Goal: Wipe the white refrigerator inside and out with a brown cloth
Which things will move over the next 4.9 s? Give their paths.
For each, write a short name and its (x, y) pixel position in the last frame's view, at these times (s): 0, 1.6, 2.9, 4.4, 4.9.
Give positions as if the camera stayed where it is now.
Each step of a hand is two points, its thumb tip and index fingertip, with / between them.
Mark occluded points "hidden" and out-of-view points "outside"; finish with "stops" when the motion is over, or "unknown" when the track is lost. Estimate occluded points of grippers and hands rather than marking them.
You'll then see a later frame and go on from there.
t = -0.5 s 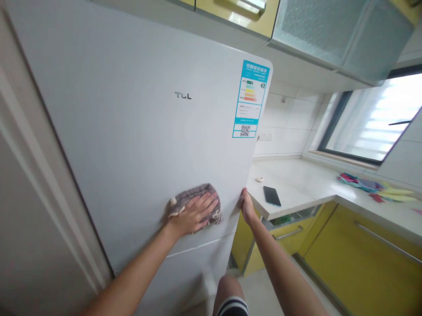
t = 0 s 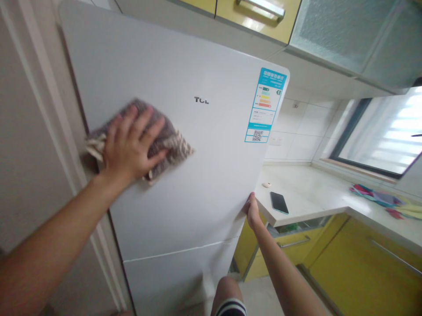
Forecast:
brown patterned cloth: (140, 142) (237, 232) (247, 227) (135, 254) (132, 222)
left hand: (165, 149)/(161, 117) (248, 250)/(253, 241) (274, 236)/(288, 222) (148, 248)/(119, 247) (143, 205)/(120, 193)
right hand: (252, 192)/(243, 187) (254, 192)/(243, 189) (263, 265)/(259, 252) (256, 187)/(244, 186) (256, 188)/(244, 185)

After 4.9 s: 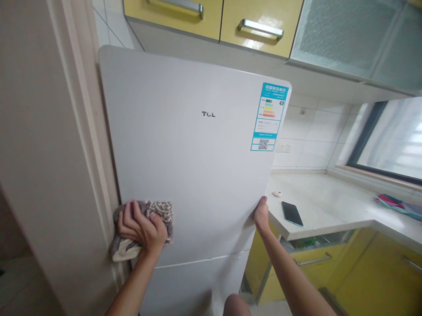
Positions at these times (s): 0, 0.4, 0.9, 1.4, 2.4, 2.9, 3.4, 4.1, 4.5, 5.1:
brown patterned cloth: (144, 228) (194, 158) (168, 218) (191, 107) (252, 206) (264, 148) (267, 144) (160, 111) (152, 244) (139, 128)
left hand: (155, 212)/(135, 200) (217, 174)/(224, 148) (190, 214)/(181, 196) (217, 101)/(195, 62) (267, 219)/(269, 210) (286, 165)/(284, 160) (289, 160)/(285, 150) (183, 105)/(163, 70) (159, 241)/(151, 228) (156, 117)/(142, 86)
right hand: (265, 197)/(253, 194) (265, 197)/(253, 194) (265, 197)/(251, 193) (264, 195)/(250, 190) (280, 206)/(259, 202) (255, 222)/(246, 217) unknown

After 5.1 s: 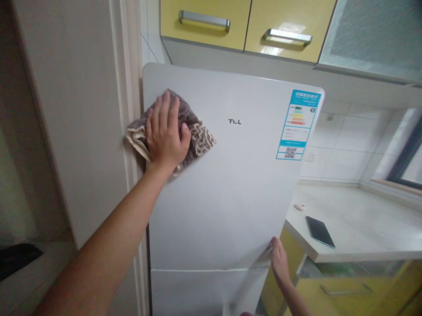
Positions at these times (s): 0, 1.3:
brown patterned cloth: (171, 134) (182, 220)
left hand: (187, 125)/(177, 97) (173, 224)/(166, 205)
right hand: (275, 238)/(268, 240) (177, 249)/(193, 227)

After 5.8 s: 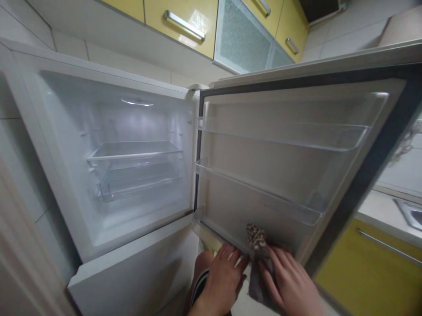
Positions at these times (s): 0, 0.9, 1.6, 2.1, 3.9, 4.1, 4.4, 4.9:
brown patterned cloth: (262, 266) (264, 262) (235, 240) (217, 229) (263, 244) (230, 223) (221, 230) (249, 222)
white upper refrigerator door: (280, 162) (250, 156) stops
left hand: (246, 276)/(253, 257) (197, 195)/(194, 188) (208, 182)/(197, 168) (209, 182)/(196, 166) (210, 186)/(197, 170) (210, 186)/(197, 170) (210, 187)/(196, 171) (216, 204)/(210, 195)
right hand: (260, 272)/(265, 257) (243, 242)/(250, 247) (227, 240)/(222, 242) (205, 225)/(201, 223) (250, 234)/(243, 238) (220, 209)/(221, 211) (218, 248)/(217, 225) (249, 204)/(249, 211)

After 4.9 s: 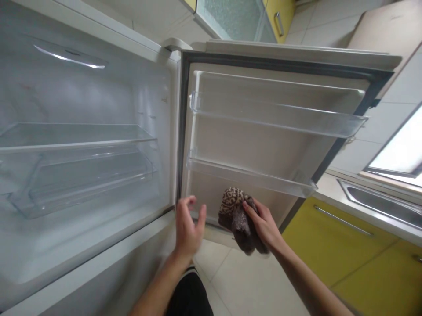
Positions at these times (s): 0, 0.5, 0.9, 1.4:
brown patterned cloth: (241, 219) (246, 251) (249, 261) (232, 266)
left hand: (204, 203)/(195, 192) (242, 241)/(240, 229) (235, 221)/(234, 220) (227, 229)/(225, 229)

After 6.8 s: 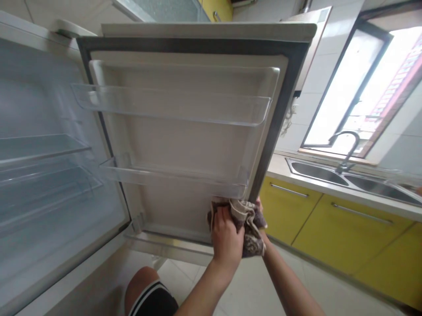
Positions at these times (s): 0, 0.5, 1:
brown patterned cloth: (241, 226) (236, 223) (195, 233)
left hand: (235, 223)/(229, 206) (224, 223)/(231, 206) (187, 228)/(194, 218)

